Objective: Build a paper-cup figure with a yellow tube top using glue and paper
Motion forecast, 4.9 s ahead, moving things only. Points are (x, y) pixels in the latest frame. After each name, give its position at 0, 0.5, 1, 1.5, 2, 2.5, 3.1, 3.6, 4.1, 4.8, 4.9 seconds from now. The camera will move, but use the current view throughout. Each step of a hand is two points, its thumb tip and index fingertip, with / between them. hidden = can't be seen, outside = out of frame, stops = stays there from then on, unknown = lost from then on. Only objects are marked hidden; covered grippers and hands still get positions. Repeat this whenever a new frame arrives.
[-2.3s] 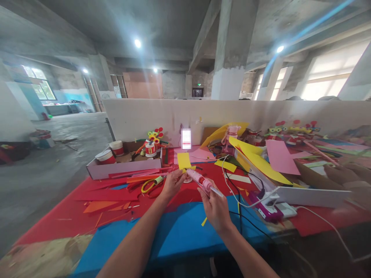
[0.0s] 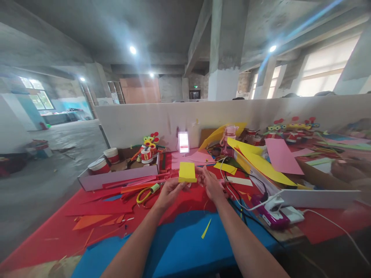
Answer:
yellow paper piece (tube): (187, 172) (190, 176) (187, 175) (185, 169) (187, 172) (184, 180) (188, 182) (189, 183) (190, 182) (190, 181) (191, 177)
left hand: (186, 182)/(190, 190) (189, 179)/(192, 189) (187, 177)/(191, 183) (187, 177)/(192, 181) (172, 169)/(175, 180) (179, 175)/(183, 173) (178, 180)/(187, 175) (178, 182)/(189, 178) (177, 183)/(189, 178) (177, 181)/(188, 174) (177, 176)/(183, 170)
right hand: (203, 164)/(193, 170) (200, 172)/(196, 170) (198, 175)/(193, 171) (194, 176)/(191, 173) (196, 175)/(192, 176) (188, 182)/(187, 186) (191, 180)/(192, 181) (192, 180)/(192, 181) (192, 180)/(194, 181) (193, 176)/(195, 179) (195, 174)/(196, 177)

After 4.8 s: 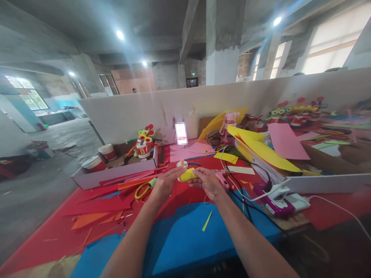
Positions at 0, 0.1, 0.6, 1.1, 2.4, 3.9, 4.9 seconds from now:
left hand: (174, 176)/(185, 169) (173, 171)/(179, 164) (179, 171)/(178, 177) (178, 171)/(178, 179) (182, 176)/(178, 180) (182, 175)/(182, 176) (181, 177)/(178, 171)
right hand: (191, 170)/(193, 173) (192, 168)/(194, 171) (190, 169)/(192, 171) (188, 171)/(188, 173) (183, 183)/(186, 163) (188, 175)/(187, 168) (192, 171)/(190, 171)

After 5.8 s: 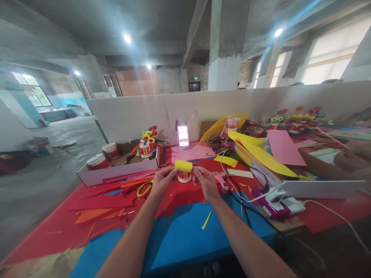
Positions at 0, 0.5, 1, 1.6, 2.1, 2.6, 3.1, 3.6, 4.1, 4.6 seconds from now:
yellow paper piece (tube): (184, 166) (196, 165) (197, 165) (199, 163) (200, 163) (204, 161) stops
red-handled scissors: (133, 185) (133, 185) (132, 186) (130, 188) (151, 177) (179, 164) (191, 176) stops
left hand: (178, 170)/(180, 173) (163, 176)/(164, 177) unknown
right hand: (195, 169)/(191, 169) (198, 167)/(195, 168) (199, 168)/(198, 166) (202, 166)/(202, 165) (202, 166)/(203, 165) (205, 163)/(207, 165) (207, 163)/(209, 163) (205, 164)/(206, 163) (204, 164)/(206, 162) (212, 160)/(208, 165)

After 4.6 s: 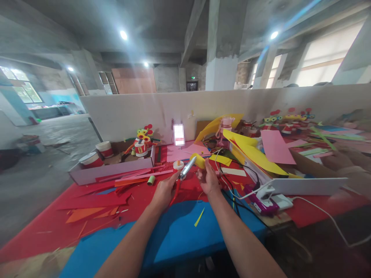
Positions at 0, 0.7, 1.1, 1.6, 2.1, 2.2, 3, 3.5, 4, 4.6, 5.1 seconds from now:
left hand: (178, 184)/(182, 172) (172, 186)/(179, 171) (173, 186)/(180, 172) (171, 187)/(179, 171) (173, 186)/(180, 172) (173, 186)/(180, 172) (171, 187)/(179, 171) (174, 185)/(180, 173) stops

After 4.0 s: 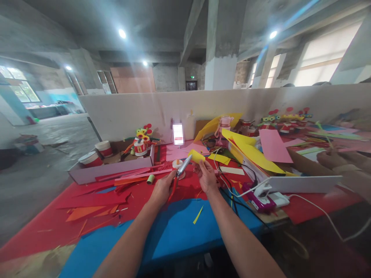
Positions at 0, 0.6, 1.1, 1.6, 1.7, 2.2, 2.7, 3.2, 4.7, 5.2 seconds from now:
yellow paper piece (tube): (197, 157) (197, 158) (197, 158) (195, 160) (194, 164) (189, 179) (185, 178) (177, 169) (189, 164) (186, 169)
red-handled scissors: (178, 173) (178, 173) (178, 174) (174, 169) (171, 168) (178, 178) (179, 178) (169, 172) (159, 167) (150, 163)
left hand: (174, 184)/(179, 171) (173, 184)/(179, 171) (175, 184)/(180, 172) (171, 179)/(174, 168) (171, 177)/(172, 166) (185, 185)/(182, 174) (180, 185)/(180, 174) (173, 177)/(171, 169) (170, 171)/(167, 164) (149, 167)/(150, 162)
right hand: (199, 160)/(199, 160) (200, 161)/(199, 160) (200, 161)/(199, 160) (200, 160)/(199, 162) (200, 161)/(200, 163) (189, 166)/(189, 167) (190, 165)/(189, 166) (178, 179)/(176, 178) (193, 164)/(192, 167) (193, 165)/(190, 175)

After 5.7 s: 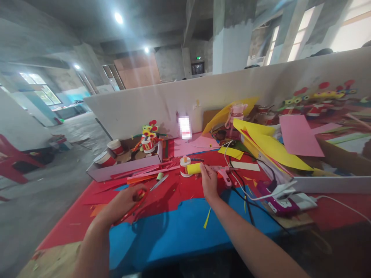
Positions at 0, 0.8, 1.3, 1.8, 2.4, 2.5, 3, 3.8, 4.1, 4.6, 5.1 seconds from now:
yellow paper piece (tube): (194, 168) (192, 165) (186, 168) (182, 172) (171, 166) stops
pink hot glue gun: (223, 173) (223, 173) (223, 173) (223, 173) (220, 171) (221, 168) (209, 149) (198, 151) stops
red-handled scissors: (147, 193) (136, 184) stops
left hand: (146, 200)/(150, 194) (170, 166)/(168, 172) (185, 175)/(183, 163) (181, 174)/(181, 168) (169, 171)/(169, 164) stops
right hand: (201, 164)/(199, 175) (198, 165)/(195, 168) (191, 169)/(190, 172) (187, 172)/(186, 171) (225, 179)/(226, 171) (226, 176)/(227, 170) (207, 155)/(209, 154) (199, 157)/(203, 160) stops

